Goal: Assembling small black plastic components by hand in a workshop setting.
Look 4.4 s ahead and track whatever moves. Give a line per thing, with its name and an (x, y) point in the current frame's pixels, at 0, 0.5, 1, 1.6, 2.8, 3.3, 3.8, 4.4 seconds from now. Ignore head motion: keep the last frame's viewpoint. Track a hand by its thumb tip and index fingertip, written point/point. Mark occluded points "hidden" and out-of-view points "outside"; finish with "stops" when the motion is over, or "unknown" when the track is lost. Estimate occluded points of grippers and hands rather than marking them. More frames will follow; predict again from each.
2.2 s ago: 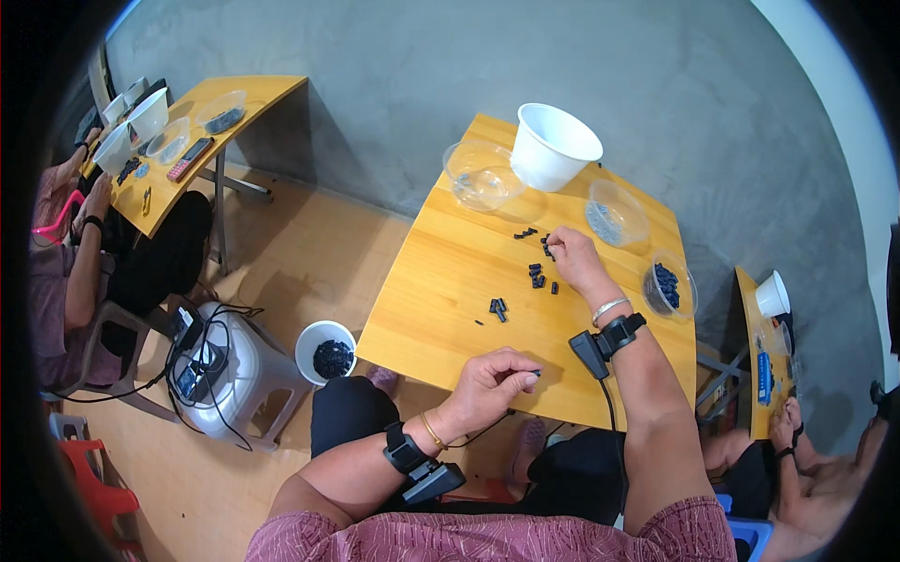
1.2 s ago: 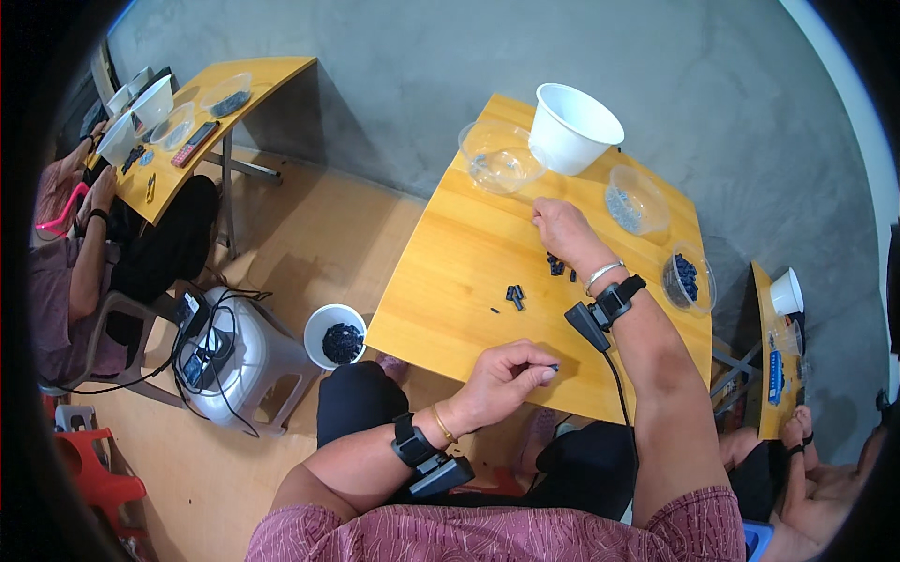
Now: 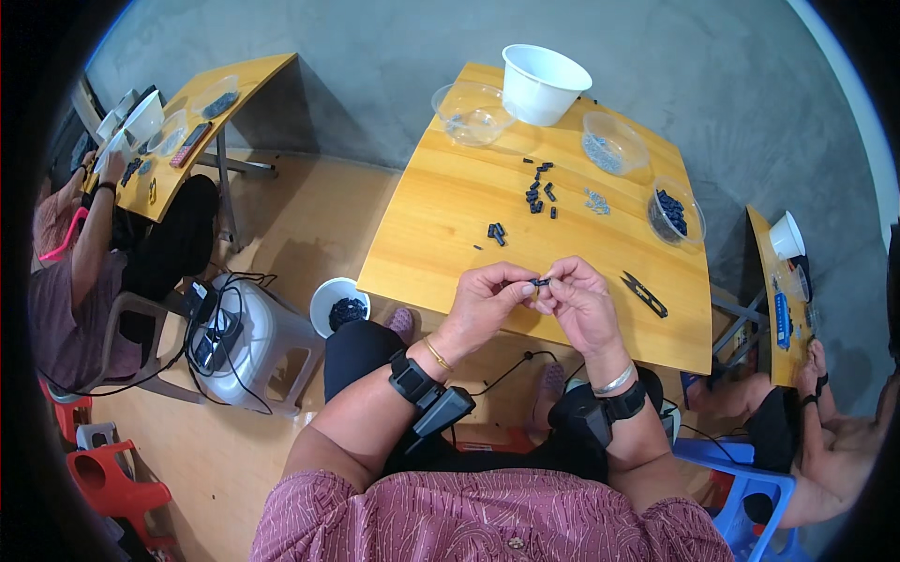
small black plastic cap: (534, 281) (537, 280) (535, 284) (538, 282) (589, 342) (578, 333) (564, 320) (563, 308)
small black plastic tube: (544, 282) (548, 280) (542, 284) (545, 283) (595, 348) (584, 340) (569, 325) (568, 315)
left hand: (528, 289)/(535, 283) (531, 289)/(539, 283) (528, 289)/(537, 287) (530, 290)/(536, 287) (579, 350)/(594, 344) (571, 340)/(585, 337) (552, 316)/(562, 320) (558, 317)/(564, 315)
right hand: (555, 283)/(552, 276) (557, 283)/(555, 276) (547, 287)/(547, 281) (556, 286)/(553, 282) (597, 354)/(594, 352) (584, 345)/(580, 345) (574, 330)/(572, 328) (574, 326)/(578, 322)

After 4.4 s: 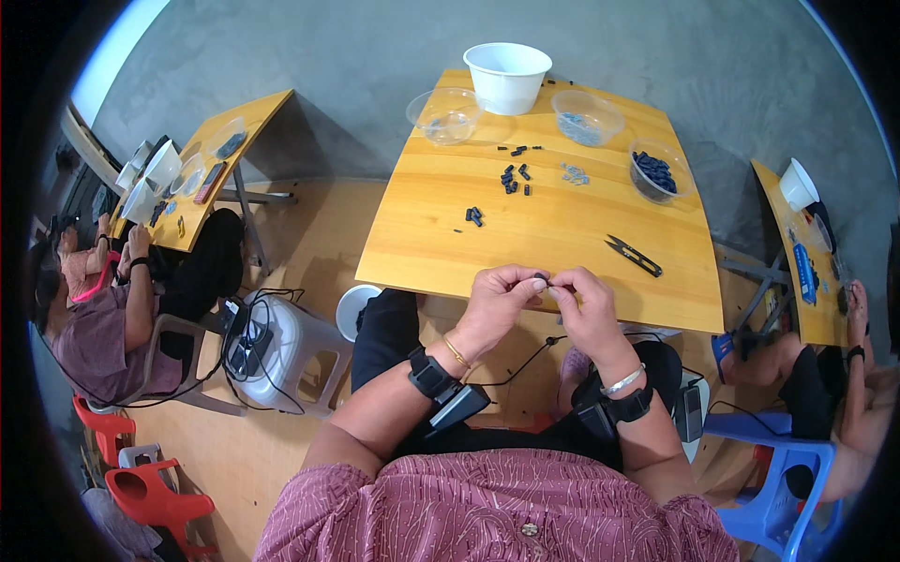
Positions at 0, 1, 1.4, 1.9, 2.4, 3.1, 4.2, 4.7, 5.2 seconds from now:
small black plastic cap: (541, 277) hidden hidden hidden (558, 271) (555, 300) hidden hidden hidden
small black plastic tube: (547, 282) hidden hidden hidden hidden (566, 297) hidden hidden hidden
small black plastic cap: (522, 148) (522, 148) (522, 148) (522, 148) (522, 148) (522, 148) (522, 148) (527, 152) (527, 195)
left hand: (538, 286)/(545, 284) (543, 292)/(544, 293) (541, 300)/(542, 301) (544, 298)/(542, 300) (558, 278)/(559, 295) (541, 311)/(546, 305) (511, 280)/(512, 278) (515, 283)/(516, 281) (504, 261)/(511, 254)
right hand: (555, 293)/(557, 288) (559, 248)/(551, 244) (554, 253)/(547, 255) (564, 244)/(557, 242) (570, 294)/(575, 284) (589, 300)/(591, 285) (557, 158)/(553, 151) (538, 158)/(534, 155) (520, 265)/(515, 256)

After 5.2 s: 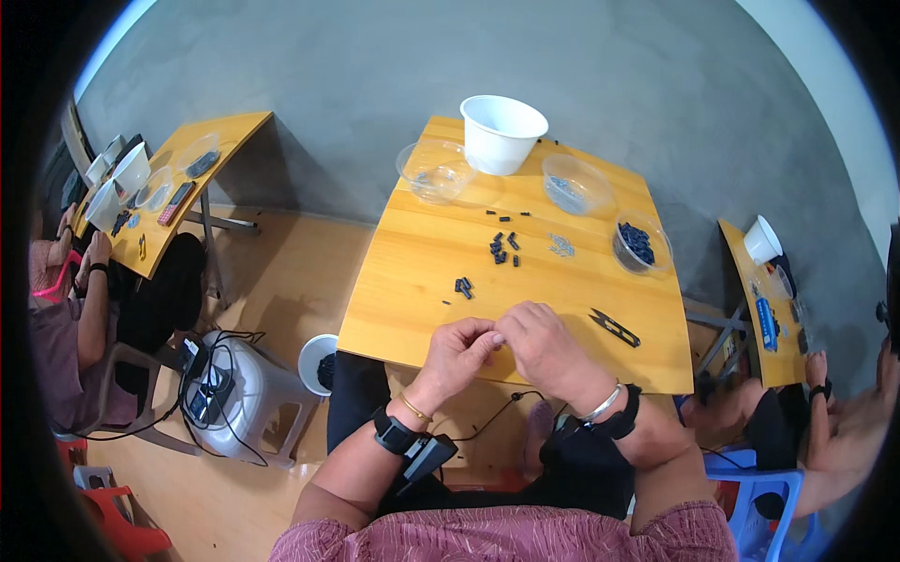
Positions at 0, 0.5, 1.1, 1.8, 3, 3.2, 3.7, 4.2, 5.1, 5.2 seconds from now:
small black plastic cap: (517, 266) (519, 339) (515, 335) (547, 362) (562, 384) (562, 386) (553, 375) (530, 361) (500, 341) (499, 340)
small black plastic tube: (525, 214) (525, 214) (525, 214) (525, 214) (525, 214) (525, 214) (525, 214) (525, 214) (536, 226) (539, 236)
tiny gray insert: hidden hidden hidden (579, 356) (564, 380) (564, 381) hidden hidden hidden hidden
left hand: (496, 336)/(501, 329) (510, 343)/(516, 344) (506, 341)/(514, 339) (530, 364)/(540, 354) (542, 379)/(551, 371) (543, 381)/(551, 374) (536, 376)/(544, 371) (516, 364)/(522, 360) (494, 349)/(499, 346) (493, 348)/(498, 345)
right hand: (512, 342)/(508, 334) (582, 272)/(581, 268) (566, 264)/(567, 261) (585, 360)/(583, 352) (575, 378)/(572, 378) (573, 381)/(570, 382) (566, 374)/(560, 365) (543, 359)/(537, 328) (537, 233)/(539, 230) (542, 241)/(545, 238)

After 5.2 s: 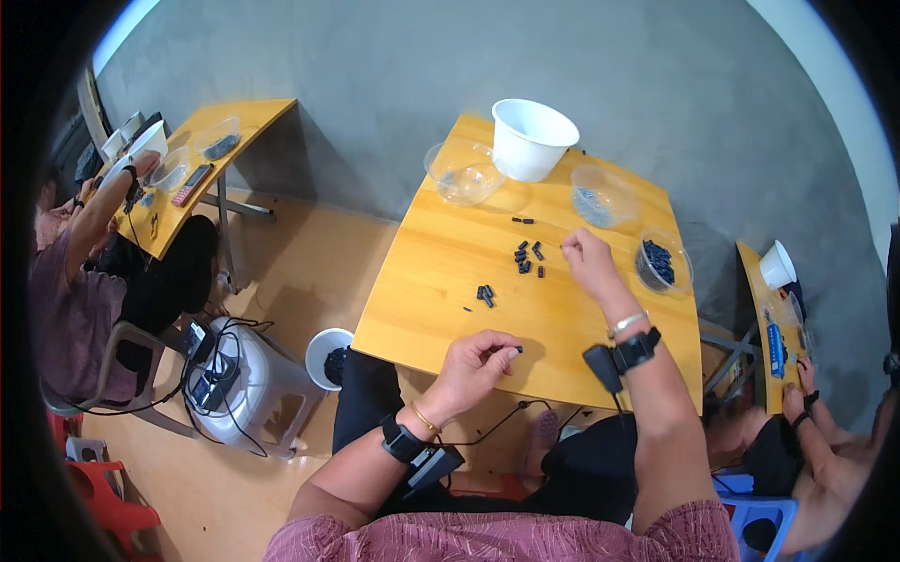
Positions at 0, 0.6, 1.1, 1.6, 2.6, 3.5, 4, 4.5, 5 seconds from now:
small black plastic cap: (519, 348) (574, 409) (577, 418) (578, 419) (563, 409) (554, 357) hidden hidden hidden
small black plastic tube: (562, 246) (612, 435) (599, 444) (601, 440) (584, 429) hidden hidden hidden hidden
left hand: (512, 356)/(516, 353) (559, 412)/(571, 406) (565, 422)/(575, 413) (566, 421)/(574, 413) (551, 409)/(558, 408) (553, 364)/(551, 360) (548, 373)/(547, 370) (541, 378)/(542, 379) (541, 374)/(540, 376)
right hand: (565, 251)/(568, 248) (604, 416)/(602, 409) (591, 425)/(591, 418) (595, 418)/(594, 415) (577, 414)/(577, 406) (563, 370)/(562, 365) (565, 327)/(556, 326) (553, 337)/(550, 346) (551, 335)/(549, 343)

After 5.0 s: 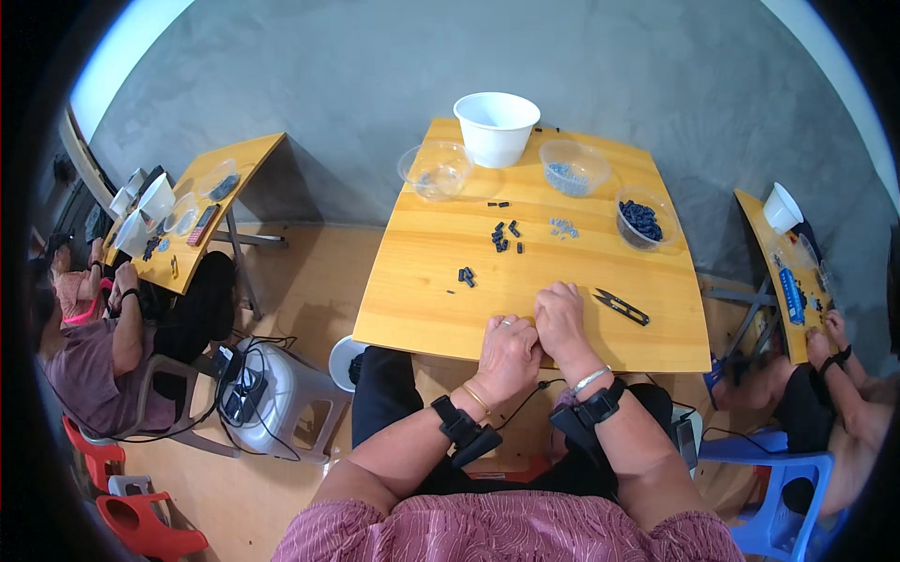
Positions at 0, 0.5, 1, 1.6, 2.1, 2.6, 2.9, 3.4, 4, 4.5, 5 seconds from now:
small black plastic cap: hidden hidden hidden hidden hidden (586, 430) (589, 460) (554, 397) hidden hidden hidden
small black plastic tube: hidden hidden hidden hidden hidden (604, 431) (603, 458) (569, 397) hidden hidden hidden
small black plastic cap: (503, 204) (503, 204) (503, 204) (503, 204) (503, 204) (503, 204) (503, 204) (503, 204) (503, 204) (503, 204) (507, 267)
left hand: (532, 347)/(531, 349) (534, 341)/(531, 345) (531, 346)/(528, 349) (535, 337)/(528, 340) (552, 367)/(553, 372) (563, 429)/(569, 423) (564, 461)/(569, 453) (532, 402)/(536, 406) (503, 358)/(508, 364) (506, 343)/(505, 343) (493, 320)/(498, 312)
right hand: (539, 309)/(539, 316) (536, 300)/(533, 306) (538, 301)/(536, 306) (548, 295)/(544, 295) (574, 385)/(582, 373) (614, 443)/(623, 438) (611, 467)/(621, 462) (566, 405)/(568, 395) (600, 229)/(600, 223) (514, 208)/(512, 203) (515, 271)/(514, 267)

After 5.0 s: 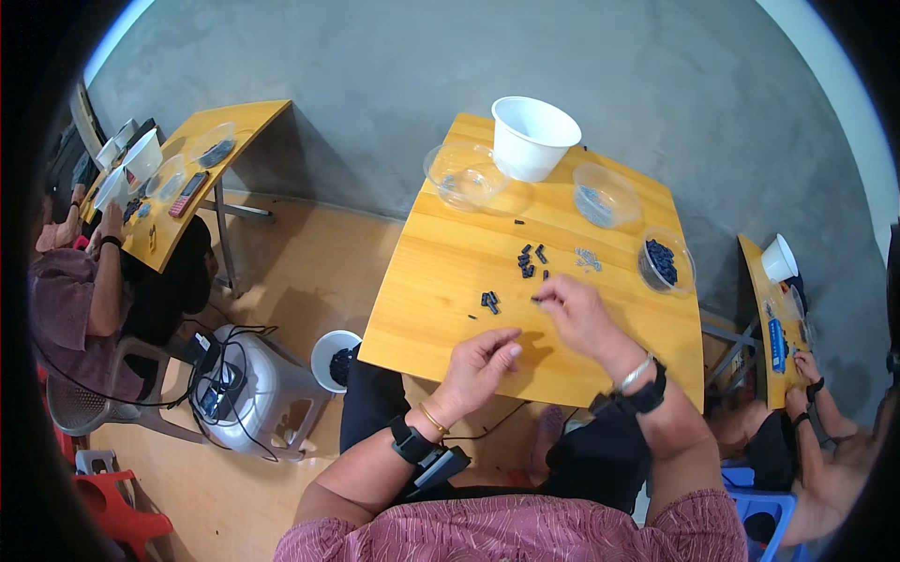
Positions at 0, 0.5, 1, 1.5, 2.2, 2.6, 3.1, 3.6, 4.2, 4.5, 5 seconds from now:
small black plastic cap: (537, 298) (584, 394) hidden hidden (575, 373) (566, 386) (563, 381) (559, 378) (535, 353) stops
left hand: (517, 352)/(520, 343) (510, 344)/(512, 329) (512, 347)/(514, 333) (512, 350)/(515, 338) (557, 391)/(563, 373) (558, 395)/(563, 385) (555, 392)/(562, 382) (553, 389)/(560, 376) (530, 362)/(530, 354) stops
right hand: (543, 302)/(543, 298) (589, 338)/(593, 327) (547, 331)/(557, 300) (564, 356)/(568, 351) (577, 378)/(579, 372) (574, 395)/(573, 388) (571, 390)/(572, 382) (562, 384)/(566, 380) (623, 323)/(626, 321) (597, 281)/(599, 277) (583, 285)/(583, 281)

